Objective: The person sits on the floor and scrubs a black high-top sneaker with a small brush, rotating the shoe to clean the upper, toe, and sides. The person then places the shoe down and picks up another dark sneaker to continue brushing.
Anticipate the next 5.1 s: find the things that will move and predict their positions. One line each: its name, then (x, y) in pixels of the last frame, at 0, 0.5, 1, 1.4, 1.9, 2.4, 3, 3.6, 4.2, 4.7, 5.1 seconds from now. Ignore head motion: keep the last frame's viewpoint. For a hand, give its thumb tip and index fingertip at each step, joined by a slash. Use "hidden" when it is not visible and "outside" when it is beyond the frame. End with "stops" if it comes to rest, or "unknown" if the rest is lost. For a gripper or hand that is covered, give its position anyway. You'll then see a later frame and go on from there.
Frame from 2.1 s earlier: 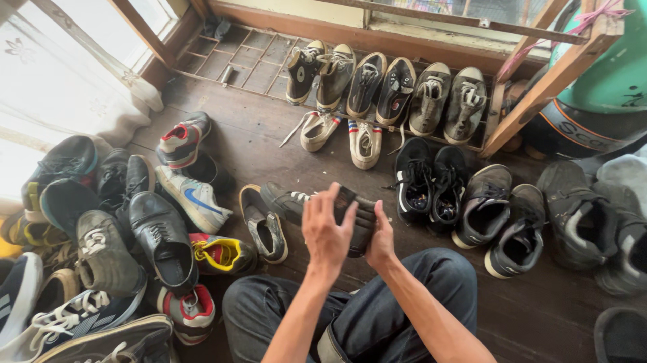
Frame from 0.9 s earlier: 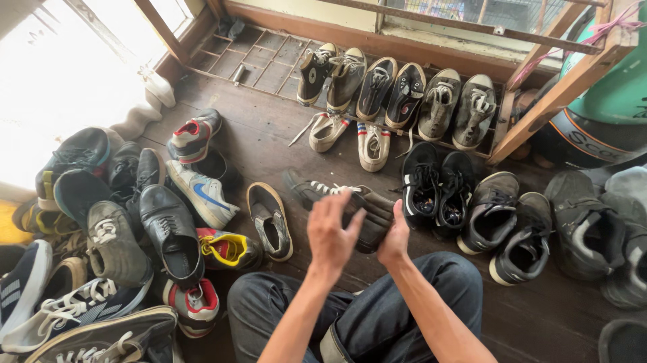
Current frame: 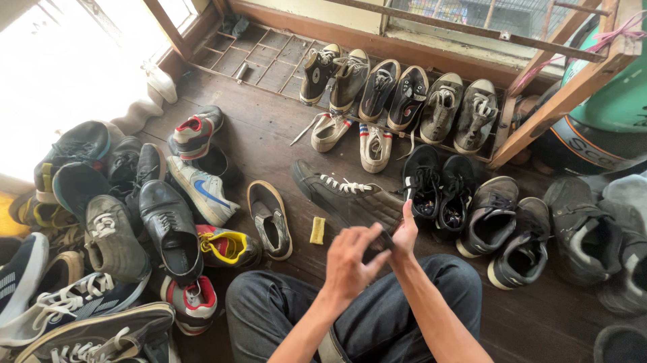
black high-top sneaker with white laces: (349, 201) (353, 200) (350, 201) (349, 201) (338, 205) (331, 208) (328, 212) (332, 213) (343, 217) (348, 218) (352, 221)
small black shoe brush: (377, 245) (363, 241) (337, 211) (373, 232) (381, 235) (376, 230) (373, 227) (364, 222) (351, 209) (344, 206) (337, 203)
left hand: (386, 254)/(377, 224) (375, 248)/(363, 223) (348, 213)/(331, 192) (383, 242)/(374, 212) (387, 247)/(383, 217) (385, 238)/(376, 209) (380, 236)/(372, 206) (373, 228)/(364, 201) (360, 211)/(346, 187) (355, 207)/(339, 185) (348, 205)/(329, 183)
right hand: (411, 201)/(380, 196) (413, 200)/(382, 195) (411, 199)/(381, 192) (410, 200)/(379, 195) (402, 205)/(376, 215) (397, 201)/(371, 210) (394, 204)/(372, 209) stops

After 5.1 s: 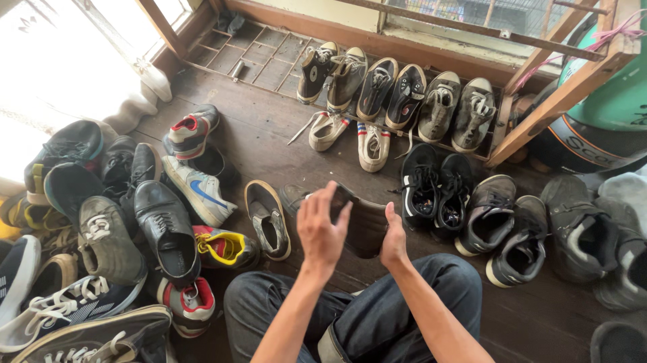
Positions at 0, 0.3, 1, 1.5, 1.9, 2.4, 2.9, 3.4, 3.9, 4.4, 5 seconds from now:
black high-top sneaker with white laces: (353, 221) (349, 226) (354, 212) (362, 214) (356, 227) (354, 226) (351, 222) (360, 217) (363, 203) (362, 203) (346, 210)
small black shoe brush: (340, 203) (330, 199) (314, 196) (352, 200) (338, 193) (341, 196) (329, 187) (342, 193) (365, 221) (367, 212) (379, 199)
left hand: (350, 204)/(332, 182) (349, 210)/(327, 193) (341, 199)/(324, 194) (363, 210)/(344, 181) (348, 195)/(330, 171) (350, 201)/(335, 172) (339, 188)/(321, 165) (351, 196)/(336, 171) (375, 229)/(366, 199) (376, 219)/(364, 191) (388, 208)/(377, 178)
right hand: (394, 206)/(372, 207) (394, 206)/(375, 209) (399, 219)/(381, 185) (375, 218)/(375, 196) (368, 224)/(369, 197) (362, 227)/(370, 196) (363, 227)/(373, 196) (377, 218)/(384, 192) (390, 213)/(385, 192) stops

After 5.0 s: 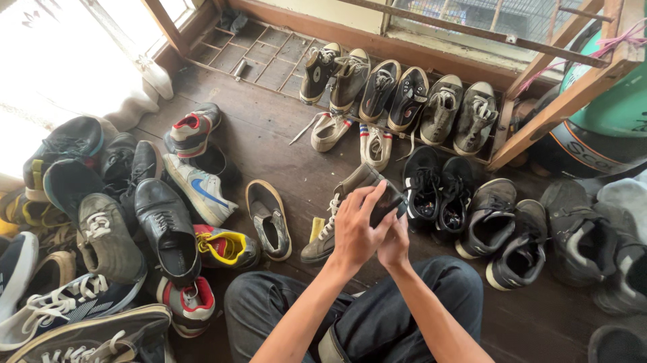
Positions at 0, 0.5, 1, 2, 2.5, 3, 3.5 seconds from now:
black high-top sneaker with white laces: (349, 214) (374, 203) (353, 210) (351, 214) (372, 207) (360, 232) (357, 239)
small black shoe brush: (383, 204) (358, 233) (388, 211) (385, 210) (350, 237) (351, 206) (350, 201)
left hand: (392, 212)/(382, 183) (366, 240)/(358, 213) (398, 219)/(388, 190) (394, 217)/(384, 188) (357, 243)/(347, 213) (358, 211)/(350, 182) (357, 206)/(348, 177)
right hand: (395, 214)/(387, 196) (416, 207)/(407, 188) (406, 218)/(391, 204) (397, 218)/(386, 201) (412, 209)/(399, 190) (395, 213)/(381, 204) (385, 217)/(374, 201)

